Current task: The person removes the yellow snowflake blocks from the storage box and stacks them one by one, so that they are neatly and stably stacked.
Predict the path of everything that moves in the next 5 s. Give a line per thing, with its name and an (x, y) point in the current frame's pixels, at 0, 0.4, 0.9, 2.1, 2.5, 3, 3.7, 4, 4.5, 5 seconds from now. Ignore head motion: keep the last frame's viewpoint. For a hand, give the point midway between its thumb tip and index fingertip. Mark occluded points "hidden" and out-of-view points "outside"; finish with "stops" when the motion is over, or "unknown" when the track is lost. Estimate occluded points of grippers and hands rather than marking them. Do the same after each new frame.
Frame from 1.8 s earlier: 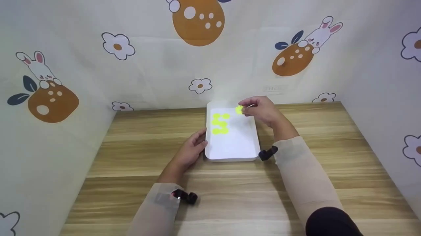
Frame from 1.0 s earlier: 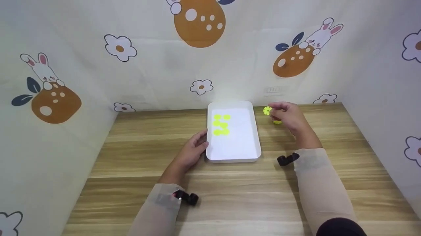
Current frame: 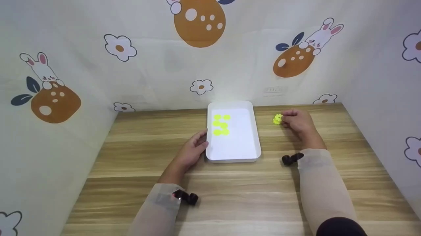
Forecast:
right hand: (278, 118) (278, 119) (279, 119) (265, 108) (251, 109) (231, 107) (224, 112) (225, 116) stops

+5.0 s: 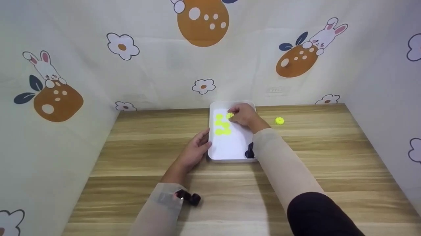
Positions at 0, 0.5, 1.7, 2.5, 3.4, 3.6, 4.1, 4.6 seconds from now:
yellow snowflake block: (230, 116) (229, 113) (262, 104) (277, 107) (281, 118) stops
right hand: (226, 119) (227, 113) (262, 103) (277, 106) (282, 118) stops

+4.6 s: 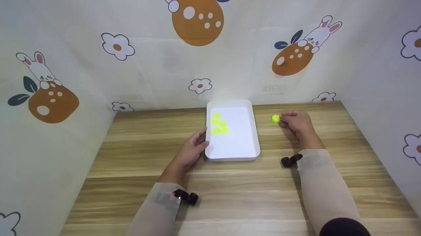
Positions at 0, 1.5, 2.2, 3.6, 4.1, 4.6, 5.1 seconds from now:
yellow snowflake block: (223, 124) (223, 124) (223, 124) (224, 122) (224, 119) (226, 114) (235, 102)
right hand: (278, 118) (231, 105) (221, 111) (222, 123) (221, 122) (222, 114) (232, 101)

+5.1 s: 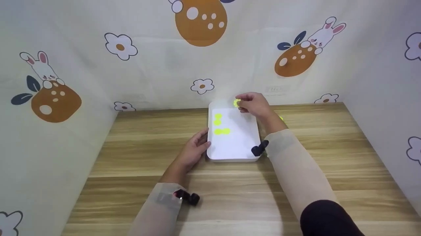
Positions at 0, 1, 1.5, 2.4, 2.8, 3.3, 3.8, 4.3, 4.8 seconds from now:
yellow snowflake block: (237, 103) (270, 106) (278, 112) (279, 118) stops
right hand: (234, 102) (270, 106) (278, 112) (281, 116) (281, 117) (280, 118) (278, 110) (253, 108) (232, 105)

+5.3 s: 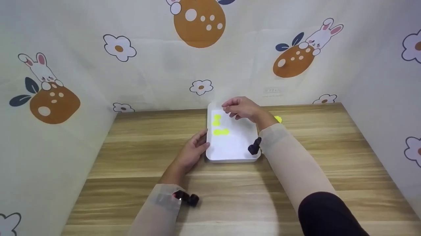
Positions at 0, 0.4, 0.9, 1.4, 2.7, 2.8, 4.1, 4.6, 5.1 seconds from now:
yellow snowflake block: (225, 132) (225, 132) (225, 132) (225, 131) (228, 102) (228, 100) (268, 110) (277, 112) (279, 116)
right hand: (221, 110) (219, 120) (222, 131) (223, 132) (223, 102) (224, 101) (267, 108) (276, 111) (280, 115)

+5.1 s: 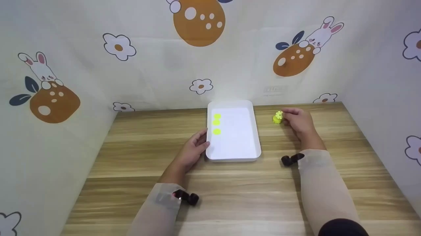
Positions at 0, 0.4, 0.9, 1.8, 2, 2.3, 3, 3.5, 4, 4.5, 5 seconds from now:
right hand: (280, 114) (278, 115) (279, 115) (280, 113) (273, 110) (265, 110) (239, 114) (222, 106) (217, 103) (216, 107) (216, 115)

